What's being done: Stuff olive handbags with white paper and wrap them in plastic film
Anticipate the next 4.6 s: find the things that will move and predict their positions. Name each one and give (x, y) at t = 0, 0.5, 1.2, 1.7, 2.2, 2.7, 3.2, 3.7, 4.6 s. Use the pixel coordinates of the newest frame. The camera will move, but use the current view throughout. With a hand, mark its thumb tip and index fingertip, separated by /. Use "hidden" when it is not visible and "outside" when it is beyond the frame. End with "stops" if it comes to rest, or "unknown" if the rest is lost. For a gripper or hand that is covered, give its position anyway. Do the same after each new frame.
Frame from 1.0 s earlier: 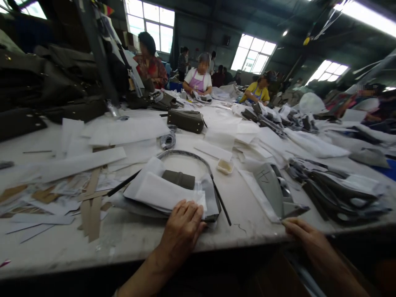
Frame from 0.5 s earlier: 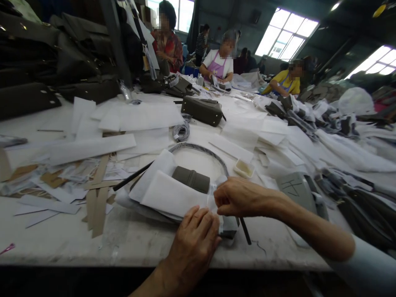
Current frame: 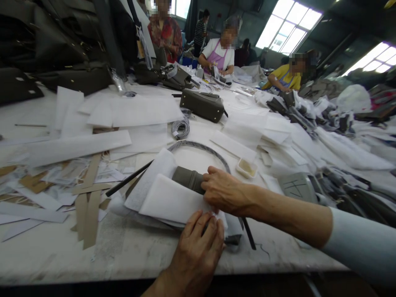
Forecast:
olive handbag wrapped in white foam: (181, 196) (188, 197) (183, 201) (208, 210) (208, 204) (208, 204) (211, 208) stops
left hand: (222, 239)/(226, 224) (222, 238)/(226, 225) (205, 233)/(210, 213) (175, 241)/(185, 219) (191, 184)/(185, 180) (188, 178)/(186, 176) (166, 231)/(181, 220) (165, 236)/(177, 223) (164, 225)/(176, 215)
right hand: (209, 207)/(216, 202) (217, 183)/(217, 173) (194, 229)/(190, 202) (186, 238)/(179, 207) (181, 239)/(176, 203) (182, 233)/(176, 198) (181, 234)/(187, 192) (194, 224)/(192, 200) (187, 220)/(183, 205)

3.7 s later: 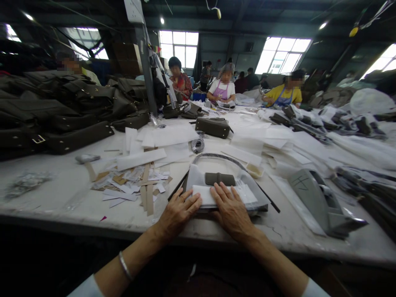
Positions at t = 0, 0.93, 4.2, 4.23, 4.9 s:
olive handbag wrapped in white foam: (223, 192) (223, 193) (214, 193) (214, 193) (208, 188)
left hand: (194, 209)/(202, 201) (193, 204)/(201, 198) (191, 208)/(200, 200) (192, 209)/(200, 200) (190, 206)/(197, 194)
right hand: (214, 208)/(210, 189) (209, 202)/(204, 192) unknown

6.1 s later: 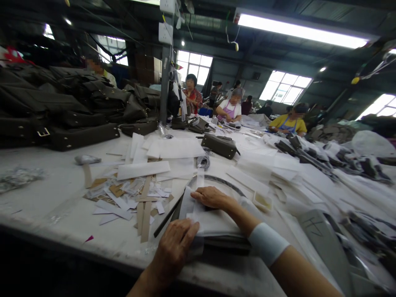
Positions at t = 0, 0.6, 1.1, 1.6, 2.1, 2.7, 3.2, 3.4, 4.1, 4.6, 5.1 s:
olive handbag wrapped in white foam: (217, 221) (215, 202) (216, 198) (221, 207) (233, 218) (237, 225) (238, 227) stops
long white wrapping strip: (200, 183) (177, 211) (178, 204) (187, 204) (207, 233) (206, 263) (208, 269) (209, 270) (216, 252) (216, 249) (216, 243)
left hand: (183, 235)/(199, 225) (169, 228)/(179, 211) (170, 229)/(176, 211) (175, 233)/(187, 212) (196, 230)/(209, 215) (199, 236)/(214, 223) (204, 241)/(216, 230) (206, 242)/(217, 232) (209, 253)/(219, 245) (211, 247)/(217, 251) (212, 254)/(218, 246)

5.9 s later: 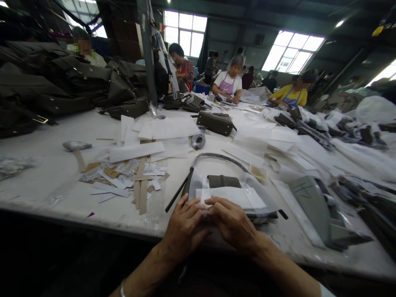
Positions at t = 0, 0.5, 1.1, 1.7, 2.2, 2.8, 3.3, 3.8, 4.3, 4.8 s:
long white wrapping strip: (205, 203) (205, 194) (207, 192) (205, 188) (205, 192) (204, 191) (206, 192) (208, 191) (209, 191) (206, 193)
piece of clear tape: hidden hidden hidden hidden hidden hidden hidden hidden (366, 241) (257, 213)
left hand: (208, 223)/(209, 214) (202, 204)/(204, 210) (207, 206)/(209, 208) (209, 220)/(216, 208) (209, 220)/(216, 209) (207, 219)/(216, 209) (205, 219)/(215, 209) (204, 220)/(215, 212) (205, 221)/(217, 212) (207, 220)/(217, 209)
right hand: (215, 213)/(207, 216) (207, 196)/(208, 200) (206, 198)/(208, 201) (206, 195)/(208, 197) (210, 196)/(209, 196) (210, 194)/(210, 192) (317, 188)/(312, 188) unknown

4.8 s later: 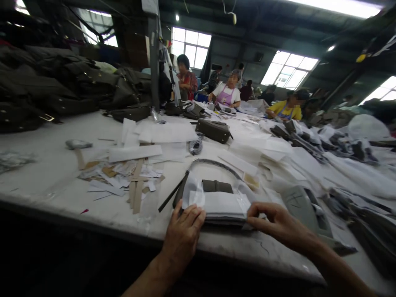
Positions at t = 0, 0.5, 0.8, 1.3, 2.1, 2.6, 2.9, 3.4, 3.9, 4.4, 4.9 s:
piece of clear tape: (245, 216) (196, 202) (192, 202) (198, 197) hidden hidden hidden hidden hidden hidden hidden
left hand: (198, 222)/(209, 212) (201, 224)/(208, 212) (201, 223)/(207, 212) (201, 223)/(208, 213) (206, 206)/(207, 203) (206, 192)/(203, 183) (198, 188)/(202, 181) (196, 188)/(201, 180) (196, 191)/(202, 184) (155, 183)/(161, 180) (142, 179)/(146, 183)
right hand: (250, 220)/(253, 226) (202, 203)/(201, 203) (192, 200)/(199, 202) (200, 182)/(195, 167) (198, 202)/(193, 186) (204, 196)/(201, 181) (201, 192)/(202, 181) (201, 190)/(202, 179) (201, 193)/(200, 182) (200, 197)/(201, 185) (200, 198)/(201, 187)

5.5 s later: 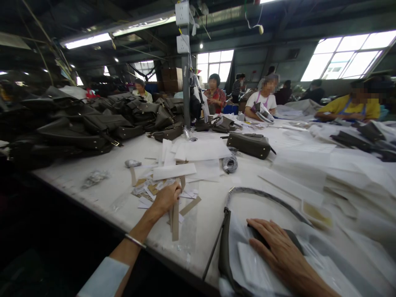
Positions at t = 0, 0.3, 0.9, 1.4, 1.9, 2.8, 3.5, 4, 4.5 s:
coiled wrapped bag strap: (229, 163) (229, 163) (229, 163) (229, 163) (230, 163) (249, 201) (249, 195) stops
small paper strip: (181, 191) (195, 199) (219, 209) (271, 195) (264, 205) (266, 195) (252, 191) (249, 196) (245, 182)
left hand: (179, 190)/(180, 193) (194, 196)/(194, 201) (214, 213)/(214, 220) (226, 173)/(226, 184) (228, 163)/(225, 158) (242, 195)/(242, 185) (240, 188)/(242, 186) (239, 186)/(242, 185) (241, 178)/(241, 180)
right hand: (252, 240)/(246, 223) (240, 219)/(237, 209) (221, 205)/(218, 214) (267, 197)/(257, 201) (259, 203)/(258, 204) (276, 205)/(280, 205) (255, 196)/(255, 197) (252, 196)/(250, 198) (249, 186)/(246, 185)

